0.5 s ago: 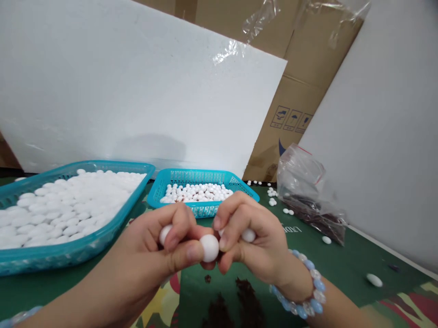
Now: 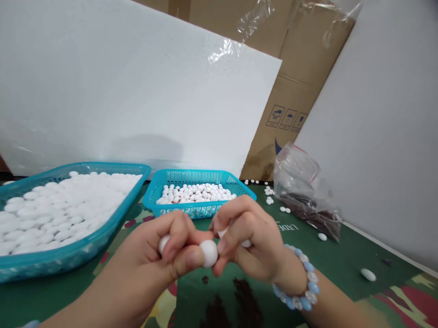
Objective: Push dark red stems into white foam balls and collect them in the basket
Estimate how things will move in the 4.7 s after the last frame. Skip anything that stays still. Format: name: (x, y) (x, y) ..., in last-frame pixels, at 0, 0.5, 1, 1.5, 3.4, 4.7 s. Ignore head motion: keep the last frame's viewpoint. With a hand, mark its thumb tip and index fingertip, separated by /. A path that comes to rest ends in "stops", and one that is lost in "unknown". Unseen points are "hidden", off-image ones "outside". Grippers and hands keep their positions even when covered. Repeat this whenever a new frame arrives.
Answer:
white foam ball: (208, 253) (205, 238) (219, 216) (218, 211) hidden hidden
white foam ball: (165, 244) (160, 238) (148, 227) (142, 190) hidden hidden
white foam ball: hidden (171, 274) (151, 232) (142, 211) hidden hidden
white foam ball: (246, 243) (237, 220) (227, 237) (225, 229) (223, 258) hidden
left hand: (203, 259)/(169, 270) (208, 229)/(170, 252) (166, 190)/(158, 207) (146, 189)/(144, 190) (90, 208)/(54, 217) (188, 222)/(208, 214)
right hand: (211, 237)/(226, 260) (204, 231)/(197, 254) (225, 223)/(201, 217) (218, 207)/(209, 214) (204, 277)/(208, 277) (205, 200)/(192, 221)

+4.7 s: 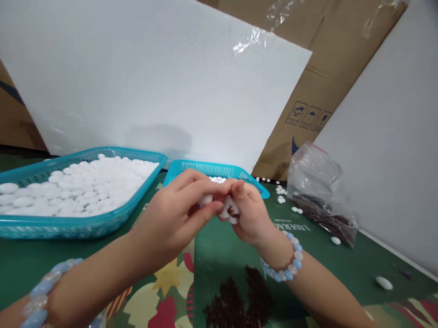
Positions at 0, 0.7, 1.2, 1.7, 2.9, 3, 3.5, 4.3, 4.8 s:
white foam ball: (205, 200) (194, 205) (196, 196) (208, 192) (220, 206) (219, 205) (231, 217) (225, 208) (224, 207)
dark red stem: hidden (217, 203) (218, 197) (221, 201) (232, 206) (232, 206) (244, 215) (238, 212) (230, 212)
left hand: (217, 202)/(236, 196) (207, 198)/(210, 211) (210, 195)/(211, 204) (211, 189)/(221, 173) (228, 207)/(227, 202) (229, 205)/(225, 201) (235, 219)/(223, 226) (227, 206)/(231, 206) (227, 203)/(224, 215)
right hand: (237, 182)/(217, 203) (224, 207)/(205, 220) (219, 195)/(218, 206) (226, 201)/(230, 213) (237, 206)/(235, 220) (237, 207)/(236, 221) (248, 213)/(246, 230) (244, 214)/(238, 222) (231, 208)/(237, 223)

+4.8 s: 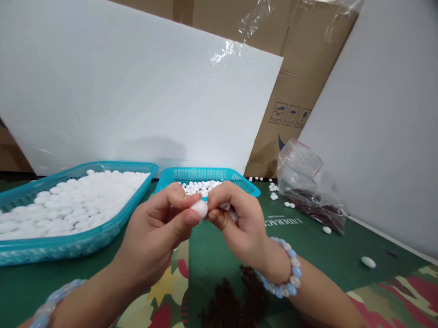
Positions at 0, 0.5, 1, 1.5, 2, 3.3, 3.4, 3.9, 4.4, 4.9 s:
white foam ball: (199, 210) (195, 191) hidden hidden hidden hidden (170, 197) (174, 200) (181, 211) (166, 209)
white foam ball: hidden hidden hidden hidden hidden (197, 199) (196, 200) (194, 203) (186, 211) (179, 219)
white foam ball: hidden hidden hidden hidden hidden hidden hidden hidden (203, 220) (195, 240)
white foam ball: hidden (220, 211) (212, 225) (213, 224) (214, 223) (210, 227) (210, 228) (208, 229) (206, 231) (204, 241)
left hand: (202, 205)/(199, 217) (199, 192)/(195, 184) (210, 216)/(207, 220) (207, 217)/(213, 213) (201, 215)/(207, 216) unknown
right hand: (208, 209)/(213, 223) (210, 173)/(204, 185) (202, 183)/(203, 202) (202, 186)/(204, 202) (207, 186)/(193, 191) (198, 188)/(186, 193) (198, 189)/(186, 191) (194, 190)/(193, 201) (194, 193)/(195, 214) (180, 213)/(189, 230)

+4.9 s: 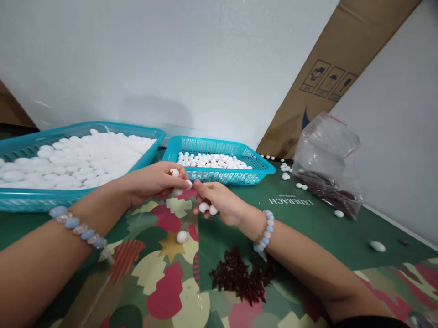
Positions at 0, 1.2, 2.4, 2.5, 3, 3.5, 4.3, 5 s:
white foam ball: (174, 173) (185, 194) (180, 169) (180, 169) (175, 163) hidden hidden hidden
white foam ball: (188, 185) (195, 214) (217, 174) (219, 173) (226, 169) (239, 173) (238, 186) hidden
white foam ball: (203, 208) (208, 224) stops
white foam ball: (213, 210) (217, 219) stops
left hand: (194, 185)/(181, 184) (198, 211)/(197, 206) (215, 183)/(190, 177) (216, 185)/(191, 180) (222, 174)/(201, 181) unknown
right hand: (188, 179)/(198, 197) (190, 186)/(204, 202) (249, 174)/(248, 174) (255, 171)/(249, 164) unknown

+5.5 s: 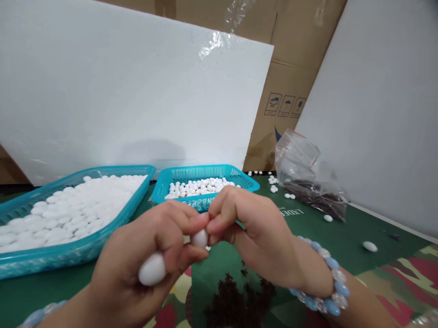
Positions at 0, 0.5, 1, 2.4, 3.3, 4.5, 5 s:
white foam ball: (152, 270) (153, 226) (155, 213) (151, 212) (148, 208) hidden hidden
white foam ball: (199, 238) (197, 217) (196, 205) (194, 205) (194, 210) hidden hidden
dark red stem: hidden (206, 218) (203, 204) hidden hidden hidden hidden
left hand: (195, 247)/(176, 281) (196, 227)/(173, 244) (199, 214)/(176, 218) (140, 167)/(157, 199) (139, 161)/(156, 196) (173, 200)/(160, 206) (146, 178)/(154, 189)
right hand: (214, 220)/(230, 248) (201, 212)/(215, 216) (198, 212)/(195, 205) (195, 212)/(192, 201) (195, 216)/(199, 209) (173, 273)/(164, 273) (172, 266)/(168, 260)

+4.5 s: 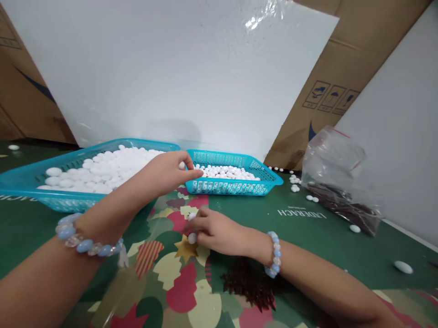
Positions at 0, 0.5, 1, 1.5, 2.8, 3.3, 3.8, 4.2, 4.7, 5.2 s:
left hand: (204, 173)/(191, 176) (180, 148)/(186, 159) (186, 153)/(189, 162) (204, 165)/(201, 156) (218, 172)/(220, 169) (218, 158)/(221, 144) (257, 164)/(245, 158) (294, 241)/(286, 232) (258, 209)/(253, 206) (220, 211)/(216, 209)
right hand: (194, 236)/(185, 235) (193, 231)/(189, 225) (196, 223)/(188, 221) (204, 189)/(206, 188) (215, 162)/(219, 168) (219, 155)/(222, 152) (253, 146)/(253, 141) (261, 165)/(263, 160) (248, 166)/(253, 164) (254, 169)/(256, 163)

